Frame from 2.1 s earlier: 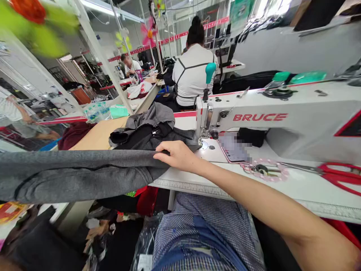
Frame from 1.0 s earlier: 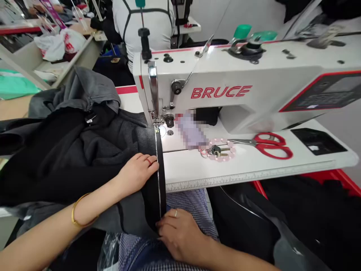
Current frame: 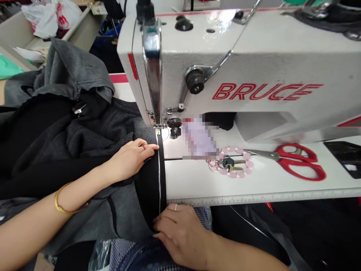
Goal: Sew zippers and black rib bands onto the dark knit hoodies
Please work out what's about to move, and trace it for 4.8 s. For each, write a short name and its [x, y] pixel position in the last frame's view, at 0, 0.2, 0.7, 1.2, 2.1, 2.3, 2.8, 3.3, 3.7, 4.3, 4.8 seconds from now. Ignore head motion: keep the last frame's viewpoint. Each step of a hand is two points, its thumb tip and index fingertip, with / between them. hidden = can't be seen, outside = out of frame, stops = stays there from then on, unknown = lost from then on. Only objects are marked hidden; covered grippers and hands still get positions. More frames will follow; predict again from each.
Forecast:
dark grey knit zip hoodie: [85, 143] [83, 137] [83, 136] [78, 135] outside hidden hidden hidden [31, 240] [76, 171] [74, 185]
left hand: [141, 157]/[151, 158] [146, 146]/[151, 147] [143, 160]/[154, 161] [144, 134]/[150, 131] unknown
right hand: [158, 231]/[158, 234] [156, 215]/[159, 219] [158, 202]/[156, 203] [154, 173]/[159, 171] [128, 184]/[128, 175] unknown

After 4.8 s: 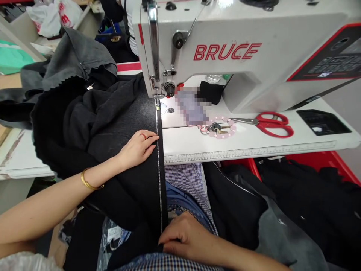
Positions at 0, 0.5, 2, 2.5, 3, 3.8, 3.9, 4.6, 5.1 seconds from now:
dark grey knit zip hoodie: [99, 132] [98, 119] [108, 115] [70, 125] [88, 106] [100, 98] [100, 97] [97, 91] [90, 87]
left hand: [154, 145]/[158, 137] [154, 144]/[161, 141] [81, 123]/[62, 101] unknown
right hand: [162, 249]/[158, 257] [160, 226]/[157, 228] [165, 171]/[159, 174] [165, 180]/[159, 180] [157, 183]/[150, 181] [162, 163]/[155, 163] [162, 157]/[156, 157] [163, 137]/[159, 137] [162, 123]/[158, 125]

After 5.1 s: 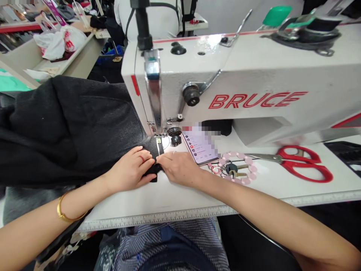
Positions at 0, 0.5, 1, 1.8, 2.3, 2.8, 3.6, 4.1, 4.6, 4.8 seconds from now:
dark grey knit zip hoodie: [73, 132] [76, 138] [56, 141] [85, 127] [87, 127] [87, 128] [88, 126] [87, 122] [85, 122] [88, 119]
left hand: [154, 175]/[154, 163] [162, 161]/[160, 142] [145, 160]/[155, 157] [153, 170]/[158, 170] [154, 172]/[159, 172] [155, 175]/[160, 173] [155, 171]/[160, 171] [153, 155]/[155, 156] [153, 155]/[158, 155] [153, 156]/[158, 156]
right hand: [163, 164]/[159, 165] [163, 157]/[160, 162] [162, 159]/[160, 162] [166, 163]/[159, 163] [168, 166]/[161, 165] [169, 175]/[165, 174] [169, 175]/[165, 177] [169, 158]/[164, 158] stops

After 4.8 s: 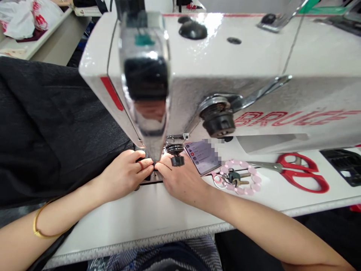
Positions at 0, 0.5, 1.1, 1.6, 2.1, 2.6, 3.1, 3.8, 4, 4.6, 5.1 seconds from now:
dark grey knit zip hoodie: [54, 128] [56, 122] [38, 127] [29, 136] [42, 155] outside outside outside outside outside outside
left hand: [145, 170]/[152, 168] [140, 157]/[146, 158] [140, 164]/[148, 162] [139, 167]/[148, 165] [117, 220]/[135, 212] [83, 204]/[94, 192] outside/[39, 259] outside outside outside/[93, 247] outside/[113, 262]
right hand: [165, 169]/[161, 171] [163, 158]/[163, 164] [168, 147]/[166, 153] [159, 149]/[158, 152] [218, 194]/[213, 194] [230, 191]/[218, 184] [140, 210]/[115, 203] [140, 237]/[126, 232] [126, 256]/[118, 241] [124, 264]/[127, 253] [137, 267]/outside

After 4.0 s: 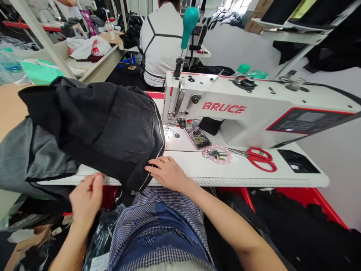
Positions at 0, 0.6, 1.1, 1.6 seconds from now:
dark grey knit zip hoodie: [96, 132] [97, 137] [98, 139] [93, 150]
left hand: [98, 175]/[99, 174] [120, 171]/[134, 168] [131, 180]/[143, 178] [78, 233]/[80, 233]
right hand: [152, 173]/[147, 169] [149, 179]/[150, 177] [157, 179]/[154, 182] [149, 154]/[141, 146]

